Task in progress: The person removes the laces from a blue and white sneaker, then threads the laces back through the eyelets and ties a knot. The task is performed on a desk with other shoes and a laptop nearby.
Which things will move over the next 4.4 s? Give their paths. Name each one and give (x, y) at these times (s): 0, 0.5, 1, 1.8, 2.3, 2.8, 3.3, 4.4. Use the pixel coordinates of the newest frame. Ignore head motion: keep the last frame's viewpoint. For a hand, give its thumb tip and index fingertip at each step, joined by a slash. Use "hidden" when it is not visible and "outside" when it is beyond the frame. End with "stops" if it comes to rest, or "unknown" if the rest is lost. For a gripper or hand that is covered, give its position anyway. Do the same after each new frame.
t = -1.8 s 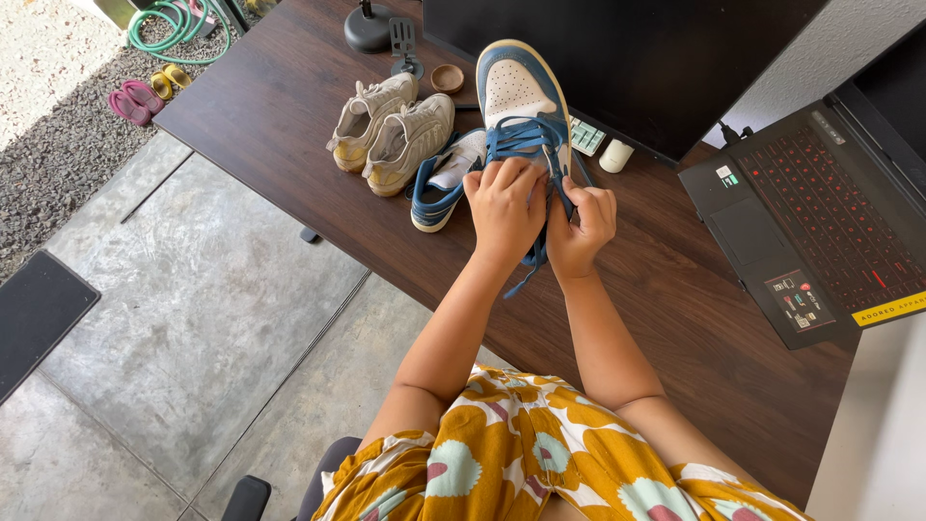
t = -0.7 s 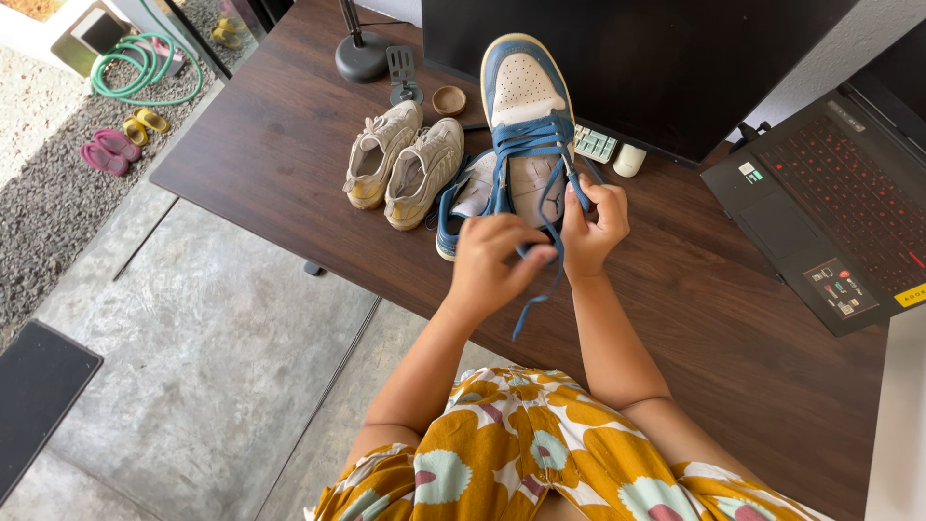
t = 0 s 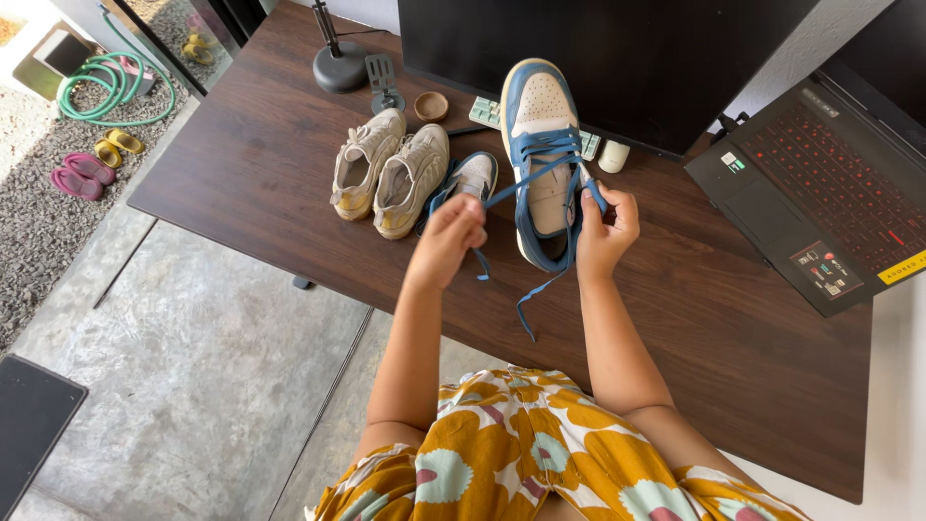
blue and white sneaker: (546, 162) (556, 153) (563, 181) (541, 246) (543, 245) (543, 245) (543, 245) (545, 232)
blue shoelace: (541, 155) (547, 149) (552, 163) (540, 219) (537, 217) (539, 206) (515, 223) (536, 217)
left hand: (471, 205)/(472, 217) (446, 197)/(436, 207) (420, 208)/(416, 202) (518, 200)/(516, 202) (510, 205)/(525, 198) (515, 248)/(522, 240) (503, 212)/(502, 204) (493, 211)/(490, 211)
right hand: (587, 190)/(592, 193) (599, 183)/(604, 187) (601, 193)/(607, 195) (549, 220)/(559, 206) (536, 197)/(537, 194) (552, 149)/(548, 144) (513, 224)/(512, 218) (530, 248)/(536, 245)

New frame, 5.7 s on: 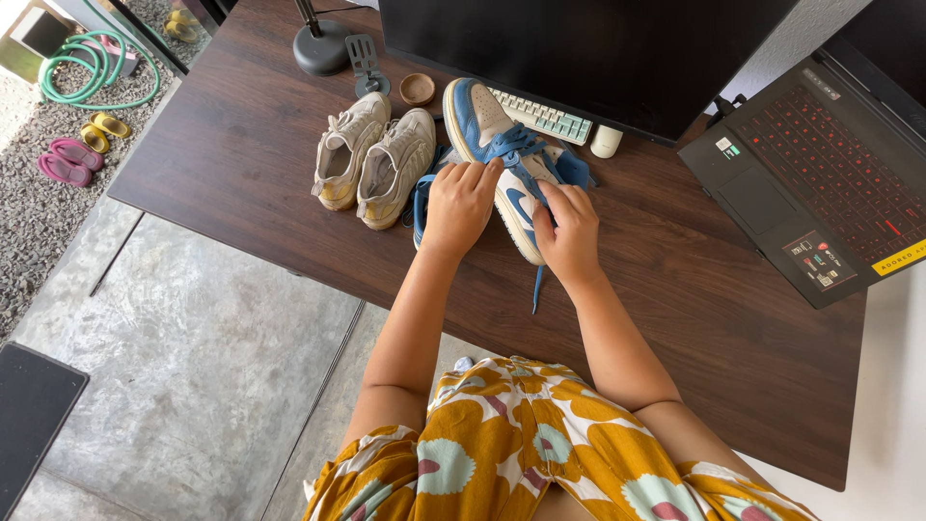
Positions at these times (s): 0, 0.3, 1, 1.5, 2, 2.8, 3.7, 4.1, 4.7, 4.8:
blue and white sneaker: (509, 165) (508, 164) (518, 137) (505, 129) (514, 145) (515, 131) (493, 126) stops
blue shoelace: (511, 148) (509, 147) (520, 132) (506, 116) (513, 138) (515, 121) (490, 121) stops
left hand: (491, 177)/(498, 158) (492, 179)/(499, 157) (508, 204)/(503, 188) (517, 201)/(493, 173) (514, 225)/(503, 187) (511, 200)/(452, 194) (481, 215)/(463, 191) stops
right hand: (540, 201)/(538, 181) (538, 203)/(536, 182) (518, 203)/(523, 181) (520, 185)/(518, 160) (509, 170)/(505, 164) (551, 178)/(553, 181) (510, 188)/(529, 152) (496, 172)/(503, 175) (548, 164)/(560, 143) (508, 168)/(518, 151)

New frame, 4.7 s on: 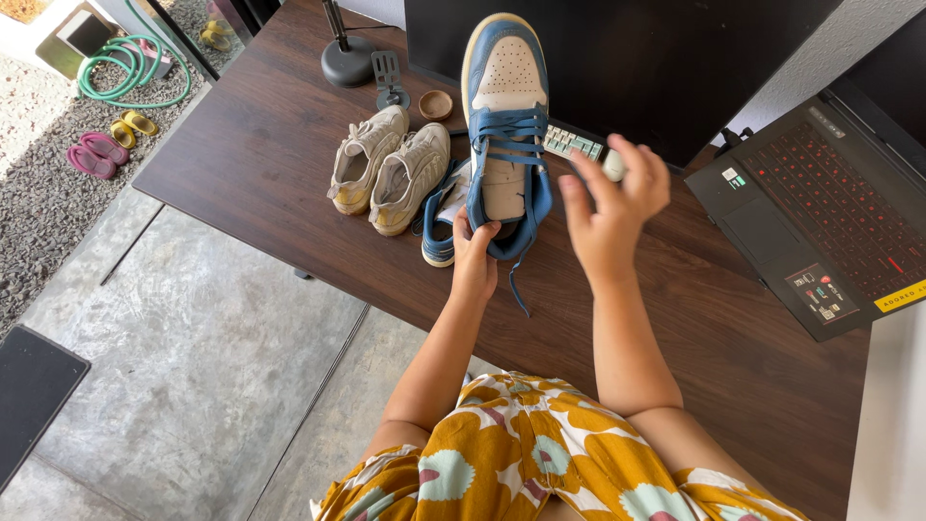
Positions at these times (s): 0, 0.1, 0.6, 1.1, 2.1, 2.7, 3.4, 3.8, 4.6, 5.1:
blue and white sneaker: (506, 137) (509, 138) (498, 144) (503, 145) (504, 143) (511, 149) (521, 161) (567, 167) (490, 156) (517, 164)
blue shoelace: (509, 132) (512, 133) (502, 139) (507, 143) (511, 144) (519, 149) (513, 154) (559, 154) (499, 165) (515, 167)
left hand: (494, 222)/(480, 201) (497, 224)/(482, 200) (490, 227)/(475, 204) (492, 230)/(476, 203) (492, 231)/(472, 201) (490, 229)/(484, 209) (489, 234)/(512, 227) (510, 229)/(489, 191) (498, 204)/(492, 180) (524, 208)/(513, 187)
right hand: (565, 177)/(577, 157) (526, 178)/(538, 162) (509, 194)/(515, 196) (505, 219)/(510, 217) (507, 194)/(520, 185) (579, 163)/(578, 155) (580, 183)/(568, 173) (588, 187)/(567, 180) (642, 238)/(632, 243) (567, 210)/(556, 197)

